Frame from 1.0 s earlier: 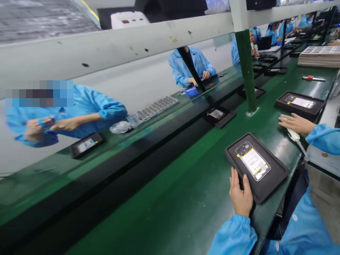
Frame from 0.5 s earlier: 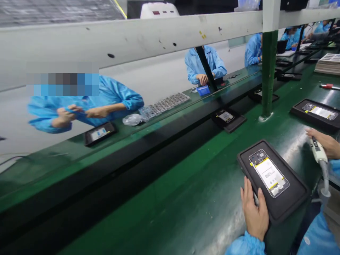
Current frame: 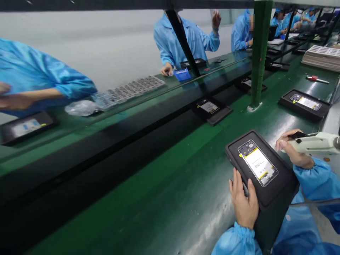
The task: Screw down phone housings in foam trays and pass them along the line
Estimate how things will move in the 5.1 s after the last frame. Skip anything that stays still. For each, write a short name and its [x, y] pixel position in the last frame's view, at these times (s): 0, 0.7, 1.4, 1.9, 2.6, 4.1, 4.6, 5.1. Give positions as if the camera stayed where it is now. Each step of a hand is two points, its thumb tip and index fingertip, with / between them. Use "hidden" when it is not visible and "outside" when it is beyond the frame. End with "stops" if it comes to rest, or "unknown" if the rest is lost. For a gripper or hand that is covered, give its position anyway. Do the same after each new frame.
white electric screwdriver: [314, 144] [289, 142] stops
black foam tray: hidden hidden hidden hidden hidden [220, 233] [239, 215] [255, 199]
phone with black screen: hidden hidden hidden hidden hidden [219, 223] [238, 205] [253, 190]
left hand: [248, 182]/[238, 168] [247, 180]/[238, 168] [246, 181]/[237, 169] [246, 182]/[238, 170] [245, 182]/[237, 170] [232, 203]/[236, 203] unknown
right hand: [282, 141]/[280, 131] [289, 133]/[281, 122] [258, 179]/[258, 164] [260, 179]/[258, 165] [263, 179]/[257, 169] [258, 241]/[243, 227] unknown

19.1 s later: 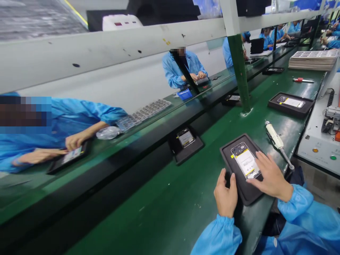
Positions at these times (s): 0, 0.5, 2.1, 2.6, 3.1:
white electric screwdriver: [274, 136] [274, 136] [274, 142] [268, 142] [260, 146]
left hand: [231, 174]/[226, 169] [236, 186]/[232, 176] [283, 147]/[272, 127] [276, 147]/[265, 128] [268, 152]/[258, 135]
right hand: [247, 180]/[249, 160] [282, 135]/[271, 128] unknown

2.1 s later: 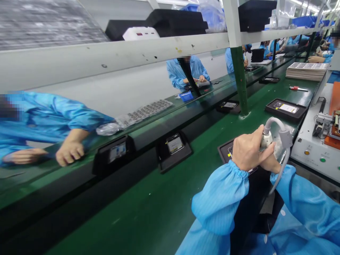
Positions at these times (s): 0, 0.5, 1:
white electric screwdriver: [267, 140] [261, 141] [254, 144]
left hand: [273, 143]/[264, 126] [266, 144]/[258, 127] [260, 148]/[252, 133]

